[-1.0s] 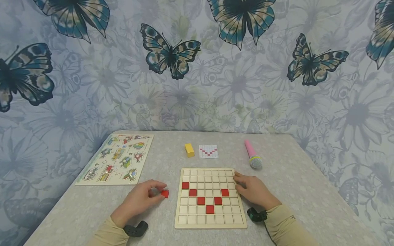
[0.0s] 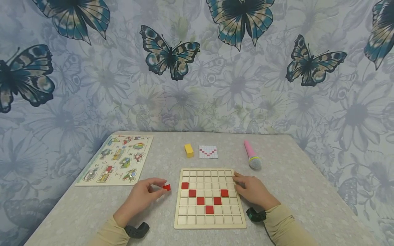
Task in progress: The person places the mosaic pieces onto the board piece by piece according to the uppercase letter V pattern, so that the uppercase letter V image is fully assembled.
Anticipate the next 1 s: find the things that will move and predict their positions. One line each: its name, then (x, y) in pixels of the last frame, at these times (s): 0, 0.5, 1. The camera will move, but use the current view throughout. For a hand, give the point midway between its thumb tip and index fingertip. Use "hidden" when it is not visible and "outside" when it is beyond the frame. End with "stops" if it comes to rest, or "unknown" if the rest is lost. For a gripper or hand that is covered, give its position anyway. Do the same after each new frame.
red square mosaic tile: (167, 187) (180, 185) (212, 183)
left hand: (162, 187) (175, 184) (207, 181)

